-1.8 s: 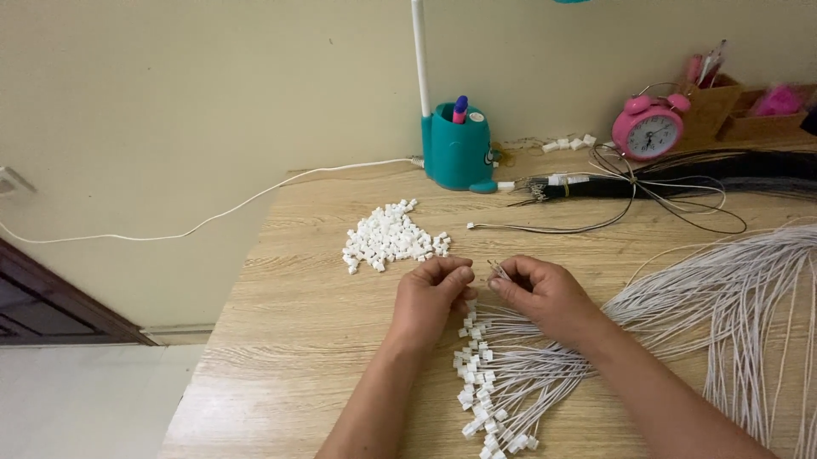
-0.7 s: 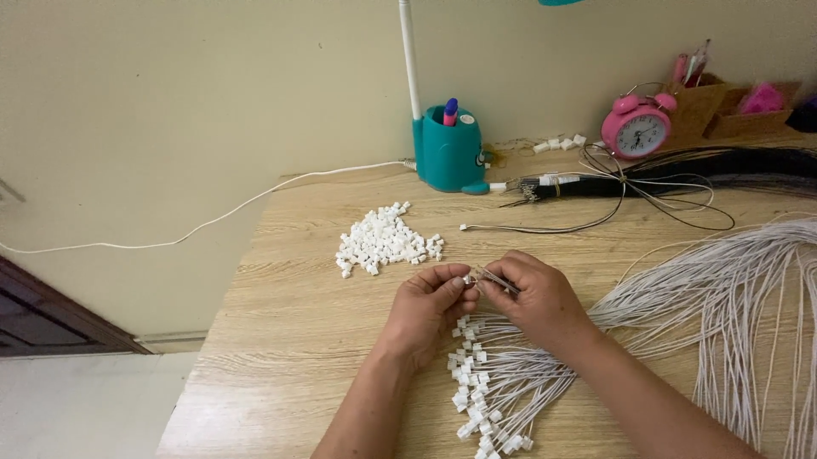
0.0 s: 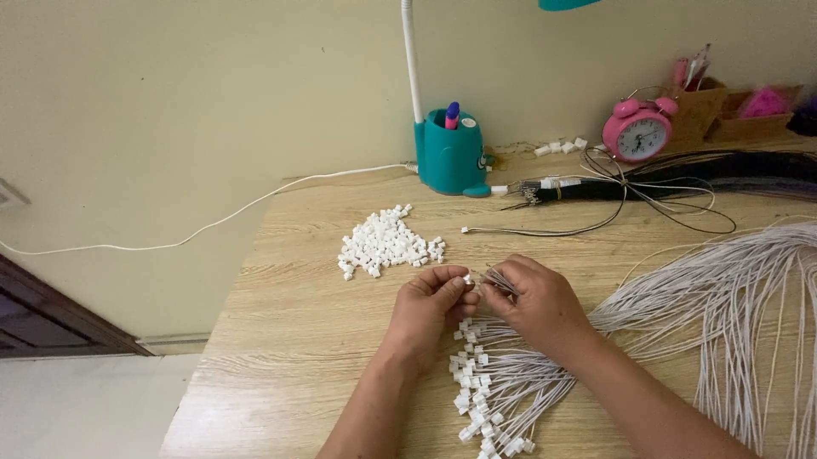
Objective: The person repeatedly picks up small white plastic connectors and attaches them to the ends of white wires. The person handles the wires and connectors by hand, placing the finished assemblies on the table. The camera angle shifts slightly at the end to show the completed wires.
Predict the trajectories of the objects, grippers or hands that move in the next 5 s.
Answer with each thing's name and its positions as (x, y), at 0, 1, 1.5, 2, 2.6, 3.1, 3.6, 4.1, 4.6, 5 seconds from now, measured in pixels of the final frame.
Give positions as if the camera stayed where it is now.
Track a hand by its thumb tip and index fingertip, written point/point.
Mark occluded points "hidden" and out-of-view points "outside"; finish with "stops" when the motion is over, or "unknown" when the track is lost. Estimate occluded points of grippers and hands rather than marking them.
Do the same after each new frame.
small white plastic connector: (467, 279) (469, 282) (475, 284) (474, 281) (471, 294) (468, 304) stops
left hand: (461, 282)/(464, 274) (463, 284)/(467, 276) (469, 283)/(473, 277) (466, 282)/(470, 276) (469, 302)/(477, 307) (462, 281)/(467, 289) (421, 264)/(430, 263) (445, 266)/(438, 254) (442, 275)/(439, 269) (454, 284)/(457, 270)

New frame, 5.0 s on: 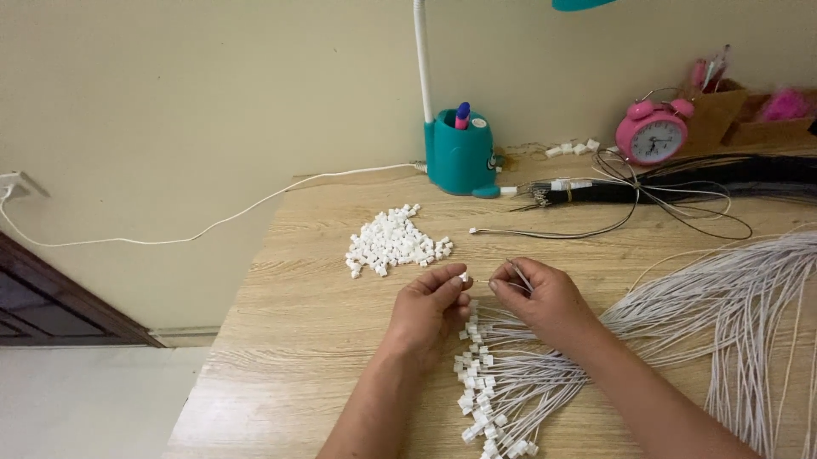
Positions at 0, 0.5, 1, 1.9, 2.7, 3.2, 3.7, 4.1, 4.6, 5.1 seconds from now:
small bunch of white wires: (521, 277) (520, 280) (512, 280) (508, 282) (499, 282) (498, 282) (503, 277) stops
small white plastic connector: (465, 277) (469, 280) (472, 282) (481, 283) hidden hidden (473, 305) stops
left hand: (460, 284)/(463, 270) (464, 285)/(468, 273) (468, 286)/(472, 276) (475, 287)/(478, 278) (479, 293)/(476, 288) (474, 288)/(479, 289) (411, 266)/(412, 254) (453, 260)/(452, 246) (436, 271)/(440, 273) (432, 255)/(433, 255)
right hand: (498, 285)/(495, 281) (493, 286)/(492, 282) (488, 292)/(495, 292) (490, 289)/(493, 286) (492, 286)/(486, 293) (493, 291)/(489, 294) (499, 288)/(498, 298) stops

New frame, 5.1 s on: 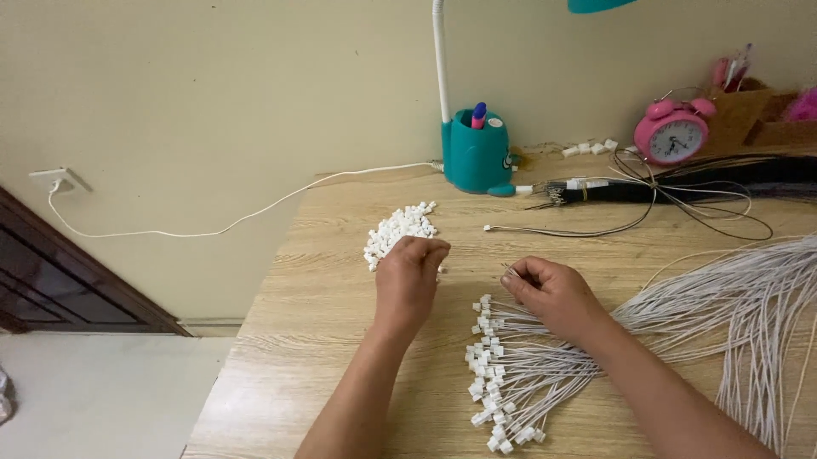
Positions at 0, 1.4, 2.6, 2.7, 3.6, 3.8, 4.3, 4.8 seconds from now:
left hand: (446, 250)/(447, 251) (475, 275)/(483, 260) (482, 279)/(493, 271) (482, 281)/(492, 270) (480, 273)/(486, 265) (483, 274)/(489, 267) stops

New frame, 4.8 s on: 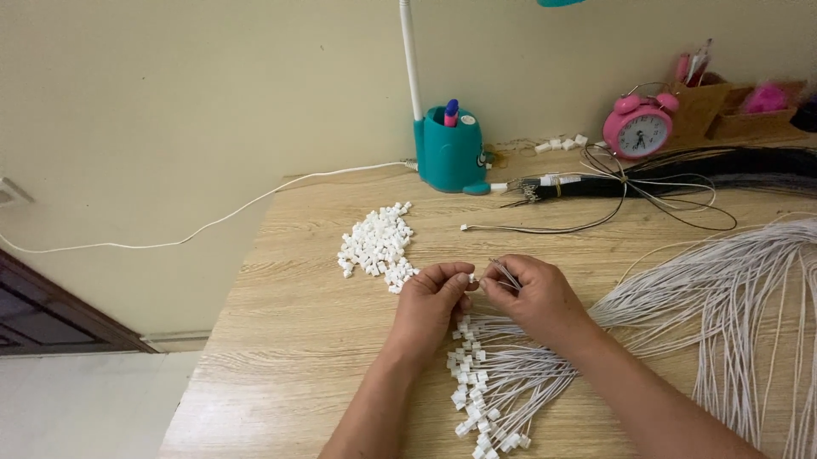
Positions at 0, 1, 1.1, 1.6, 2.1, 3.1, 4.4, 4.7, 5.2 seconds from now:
left hand: (465, 279)/(471, 272) (468, 281)/(472, 272) (467, 279)/(471, 270) (471, 277)/(474, 269) (467, 280)/(473, 273) (473, 297)/(470, 279) (469, 272)/(466, 274) (465, 280)/(466, 270) (464, 283)/(468, 276)

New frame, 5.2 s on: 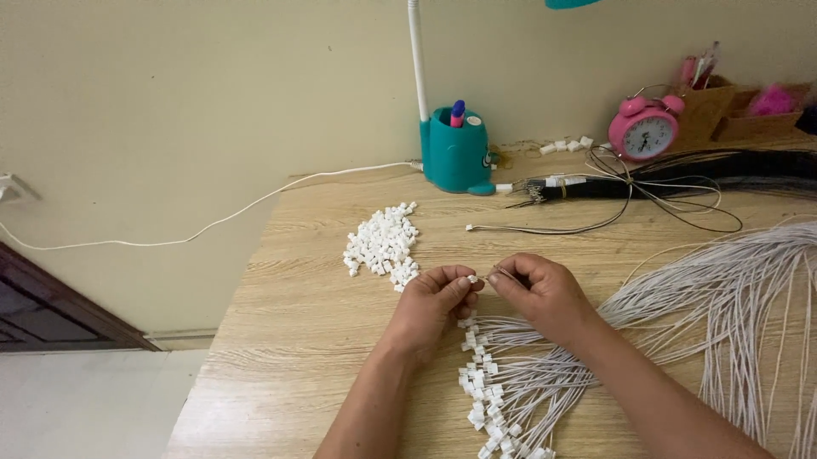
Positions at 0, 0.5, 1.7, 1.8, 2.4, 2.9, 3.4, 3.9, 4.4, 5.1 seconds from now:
small bunch of white wires: (508, 275) (511, 278) (515, 278) (515, 278) (510, 282) (499, 284) (504, 271) (490, 285) (497, 275) (497, 276)
small white plastic connector: (472, 278) (475, 279) (474, 282) (475, 281) (479, 284) (477, 282) (475, 297) (472, 313) stops
left hand: (470, 282)/(474, 276) (472, 282)/(476, 276) (472, 285)/(477, 277) (473, 284)/(477, 278) (477, 286)/(480, 279) (473, 284)/(477, 278) (472, 308)/(485, 306) (477, 283)/(479, 282) (408, 261)/(411, 254) (418, 278)/(419, 268)
right hand: (492, 278)/(492, 284) (491, 283)/(494, 286) (491, 285)/(497, 288) (490, 285)/(497, 288) (490, 287)/(497, 292) (491, 292)/(492, 297) (496, 274)/(495, 280) (487, 296)/(483, 296) (496, 288)/(494, 294) (496, 285)/(494, 292)

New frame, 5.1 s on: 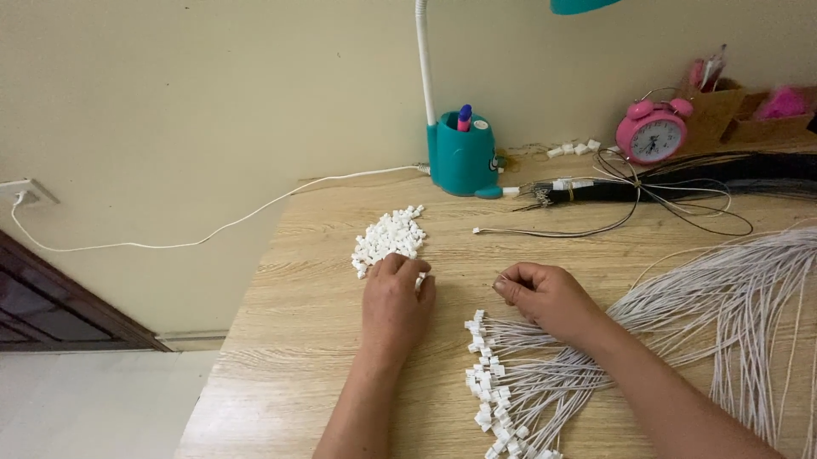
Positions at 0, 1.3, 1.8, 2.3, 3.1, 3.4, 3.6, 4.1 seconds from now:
small bunch of white wires: (503, 278) (509, 275) (518, 279) stops
left hand: (425, 280)/(426, 270) (469, 280)/(470, 267) (477, 281)/(479, 270) stops

